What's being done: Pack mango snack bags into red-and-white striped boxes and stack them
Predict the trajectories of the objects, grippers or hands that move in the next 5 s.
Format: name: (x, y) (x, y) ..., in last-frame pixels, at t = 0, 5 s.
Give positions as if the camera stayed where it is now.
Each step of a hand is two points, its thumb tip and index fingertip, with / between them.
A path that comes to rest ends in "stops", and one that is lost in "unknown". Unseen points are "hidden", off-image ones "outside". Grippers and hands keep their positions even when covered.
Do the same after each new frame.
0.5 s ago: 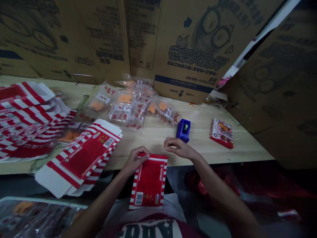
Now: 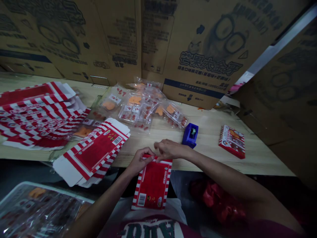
stack of flat striped boxes, white fronts: (40, 114) (12, 108)
stack of flat striped boxes, red backs: (94, 153) (116, 144)
left hand: (155, 156)/(154, 159) (14, 126)/(18, 125)
right hand: (157, 161)/(158, 154) (137, 125)/(134, 129)

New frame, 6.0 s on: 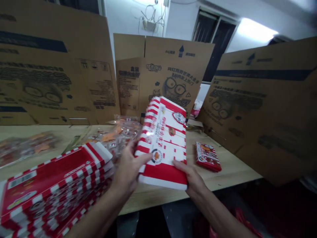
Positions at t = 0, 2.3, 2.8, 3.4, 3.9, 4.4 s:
stack of flat striped boxes, red backs: (57, 188) (57, 188) (57, 188) (57, 188) (88, 178) (64, 176)
right hand: (173, 160)/(170, 152) (194, 120)/(193, 123) (171, 160)/(170, 159) (87, 214)/(86, 215) (81, 203)/(84, 204) (61, 196)/(61, 197)

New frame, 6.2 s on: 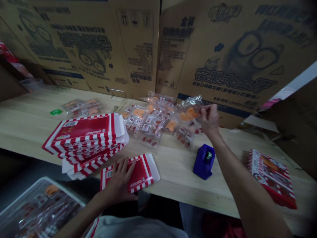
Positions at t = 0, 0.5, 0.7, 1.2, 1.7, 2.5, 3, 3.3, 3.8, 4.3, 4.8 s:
red-and-white striped box: (130, 175) (126, 175) (125, 175) (127, 176) (129, 175) (128, 176) (129, 168) (143, 195) (146, 204) (144, 206) (143, 211)
clear mango snack bag: (191, 112) (175, 168) (172, 174) (168, 171) (168, 170) (167, 169) hidden hidden hidden hidden hidden
left hand: (131, 197)/(135, 163) (130, 187)/(130, 159) (131, 188)/(133, 160) (131, 195)/(136, 162) (134, 193)/(137, 161) (133, 197)/(138, 163) (139, 181)/(130, 155) (143, 182)/(135, 160) (143, 191)/(142, 175) (139, 175)/(138, 167) (141, 178)/(142, 180)
right hand: (202, 110)/(202, 110) (172, 150)/(164, 142) (160, 163)/(152, 157) (159, 158)/(156, 158) unknown

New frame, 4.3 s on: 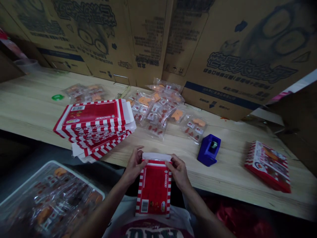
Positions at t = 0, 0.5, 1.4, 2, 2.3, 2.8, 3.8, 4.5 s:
red-and-white striped box: (155, 186) (154, 190) (155, 189) (159, 188) (159, 189) (160, 191) (160, 195) (158, 193)
left hand: (148, 159)/(147, 152) (151, 162)/(152, 163) (154, 163)/(156, 164) (158, 161)/(157, 162) (159, 162)/(159, 163) (161, 165)/(159, 165) (161, 166)/(161, 168) (163, 170)/(159, 167)
right hand: (166, 162)/(166, 158) (164, 164)/(165, 163) (177, 165)/(177, 161) (218, 155)/(216, 155) (217, 154)/(217, 156) (215, 164)/(213, 167) (168, 168)/(171, 170) (162, 177)/(161, 158)

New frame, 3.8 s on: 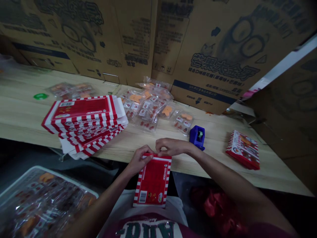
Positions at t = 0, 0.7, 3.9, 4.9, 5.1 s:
red-and-white striped box: (153, 180) (151, 180) (248, 144) stops
clear mango snack bag: (183, 122) (183, 122) (197, 106) (171, 154) (167, 150)
left hand: (153, 155)/(153, 157) (155, 158)/(151, 156) (133, 169)/(137, 144) (135, 166)/(139, 142) (136, 168)/(140, 143)
right hand: (160, 156)/(162, 157) (154, 165)/(153, 148) (204, 100)/(205, 100) (161, 146)/(155, 141) (158, 146)/(152, 145)

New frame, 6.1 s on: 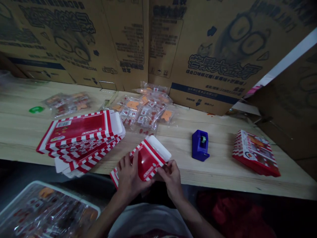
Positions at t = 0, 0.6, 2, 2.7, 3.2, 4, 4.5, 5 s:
red-and-white striped box: (141, 163) (154, 190) (149, 199) (151, 198) (153, 201) (155, 196) (155, 200) (156, 203)
left hand: (150, 177)/(136, 151) (147, 180)/(139, 155) (143, 166)/(144, 170) (146, 169)/(148, 165) (149, 169)/(149, 170) (150, 166)/(149, 168) (153, 166)/(152, 169) (155, 169)/(155, 172)
right hand: (161, 166)/(169, 166) (167, 167)/(167, 158) (160, 167)/(159, 169) (162, 168)/(161, 168) (164, 171)/(163, 169) (206, 156)/(203, 157) (196, 159)/(194, 163) (159, 173)/(163, 170)

